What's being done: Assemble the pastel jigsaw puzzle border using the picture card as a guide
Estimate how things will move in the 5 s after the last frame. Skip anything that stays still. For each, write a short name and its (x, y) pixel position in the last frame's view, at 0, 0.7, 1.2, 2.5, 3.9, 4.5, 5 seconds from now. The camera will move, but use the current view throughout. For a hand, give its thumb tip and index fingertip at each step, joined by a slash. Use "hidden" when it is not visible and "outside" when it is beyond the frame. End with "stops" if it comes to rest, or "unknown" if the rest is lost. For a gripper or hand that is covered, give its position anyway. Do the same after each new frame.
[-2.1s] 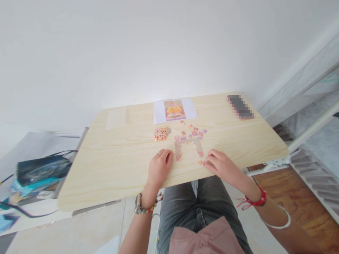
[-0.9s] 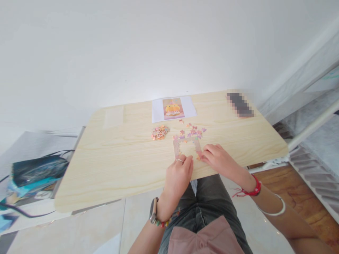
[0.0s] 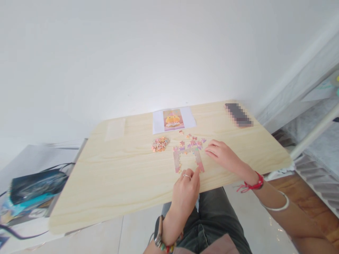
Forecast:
pink and yellow jigsaw piece: (189, 136) (189, 136) (190, 135) (187, 179) (178, 172) stops
left hand: (196, 178)/(200, 168) (180, 173)/(184, 166) (177, 174)/(180, 168) (181, 186)/(183, 184) (176, 176)/(179, 171) (176, 174)/(179, 173) (175, 172)/(178, 174)
right hand: (206, 151)/(205, 154) (193, 141)/(193, 141) (191, 136)/(191, 137) (190, 177)/(188, 178) (181, 173)/(182, 175) (181, 173)/(184, 177) (182, 171)/(180, 172)

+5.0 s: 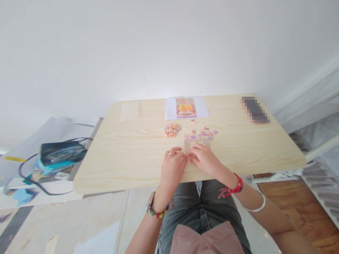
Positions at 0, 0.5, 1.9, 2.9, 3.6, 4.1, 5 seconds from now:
mauve jigsaw edge piece: (193, 132) (193, 132) (194, 129) (212, 161) (211, 160) (196, 166) (195, 169)
left hand: (184, 157)/(186, 159) (181, 156)/(183, 156) (175, 155)/(178, 153) (179, 158)/(181, 156) (181, 159)/(183, 156) (179, 161)/(181, 158) (190, 173)/(193, 169)
right hand: (190, 157)/(189, 158) (200, 147)/(198, 149) (194, 130)/(194, 131) (213, 163)/(214, 163) (212, 162)/(213, 162) (197, 164)/(200, 167) (199, 169)/(199, 170)

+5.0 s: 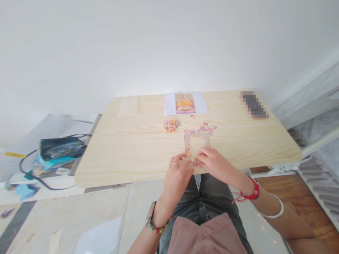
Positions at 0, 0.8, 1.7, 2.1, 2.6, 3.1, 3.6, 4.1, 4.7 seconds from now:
mauve jigsaw edge piece: (194, 164) (188, 161) stops
dark pink jigsaw piece: (205, 123) (205, 123) (205, 123) (205, 123) (205, 123) (205, 123) (205, 123) (204, 122) (212, 155)
left hand: (189, 167)/(192, 163) (183, 161)/(186, 160) (184, 165)/(189, 158) (184, 157)/(188, 156) (185, 157)/(188, 153) (174, 146)/(176, 143) (173, 148)/(175, 145) (174, 149)/(176, 146) (179, 154)/(181, 149)
right hand: (198, 163)/(198, 164) (190, 159)/(191, 160) (190, 161)/(189, 161) (190, 161)/(188, 161) (210, 149)/(206, 139) (207, 130)/(204, 129) (204, 125)/(202, 127) (204, 125)/(205, 125) (213, 157)/(213, 156)

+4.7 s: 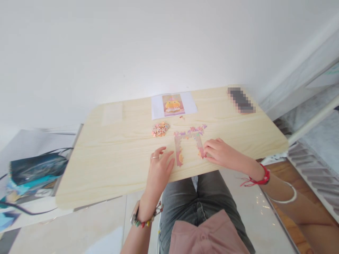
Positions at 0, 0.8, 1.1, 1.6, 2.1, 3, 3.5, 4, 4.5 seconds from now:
dark pink jigsaw piece: (204, 156) (193, 121) stops
pink jigsaw edge piece: (193, 129) (193, 129) (193, 129) (192, 128) (196, 130) (203, 159) stops
left hand: (171, 159)/(173, 152) (168, 154)/(171, 149) (167, 152)/(169, 148) (165, 154)/(168, 149) (167, 155)/(170, 150) (172, 159)/(174, 154) (176, 159)/(178, 153) (197, 166)/(202, 157) (198, 167)/(202, 157)
right hand: (205, 157)/(205, 156) (195, 123)/(196, 124) (193, 120)/(194, 122) (193, 127)/(191, 128) (196, 134)/(196, 133) (203, 160)/(204, 159) (203, 159)/(200, 155) (205, 159)/(203, 157) (205, 159)/(202, 159)

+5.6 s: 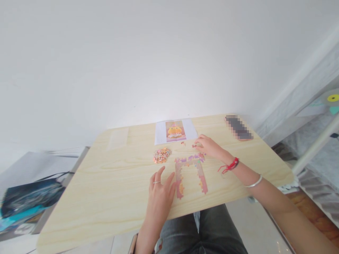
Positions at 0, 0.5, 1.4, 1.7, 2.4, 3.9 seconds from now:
dark pink jigsaw piece: (194, 145) (197, 150) (206, 189) (207, 194) (207, 196) (188, 206)
left hand: (172, 182)/(174, 174) (169, 185)/(171, 176) (172, 190)/(173, 182) (173, 192)/(175, 183) (200, 208)/(206, 199) (179, 213)/(183, 204)
right hand: (197, 147)/(198, 150) (202, 148)/(201, 149) (205, 185)/(206, 185) (208, 193)/(209, 193) (208, 193)/(209, 195) (189, 206)/(193, 204)

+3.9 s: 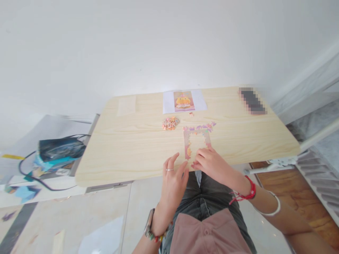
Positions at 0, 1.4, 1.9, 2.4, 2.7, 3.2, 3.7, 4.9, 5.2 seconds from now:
dark pink jigsaw piece: (193, 165) (199, 162) (198, 162) (207, 160) (210, 158) stops
red and cream jigsaw piece: (191, 114) (191, 114) (191, 114) (191, 114) (191, 114) (191, 114) (191, 114) (191, 114) (190, 144)
left hand: (185, 169)/(189, 163) (185, 169)/(198, 161) (186, 167)/(198, 161) (191, 166)/(199, 162) (198, 165)/(208, 160) (200, 166)/(212, 158) (198, 165)/(212, 157) (171, 154)/(176, 148) (175, 157)/(179, 151)
right hand: (194, 165)/(197, 164) (202, 163)/(200, 163) (200, 163)/(200, 165) (208, 161)/(210, 162) (211, 159)/(212, 159) (212, 159)/(213, 159) (213, 159)/(210, 160) (191, 115)/(193, 117) (192, 145)/(193, 144)

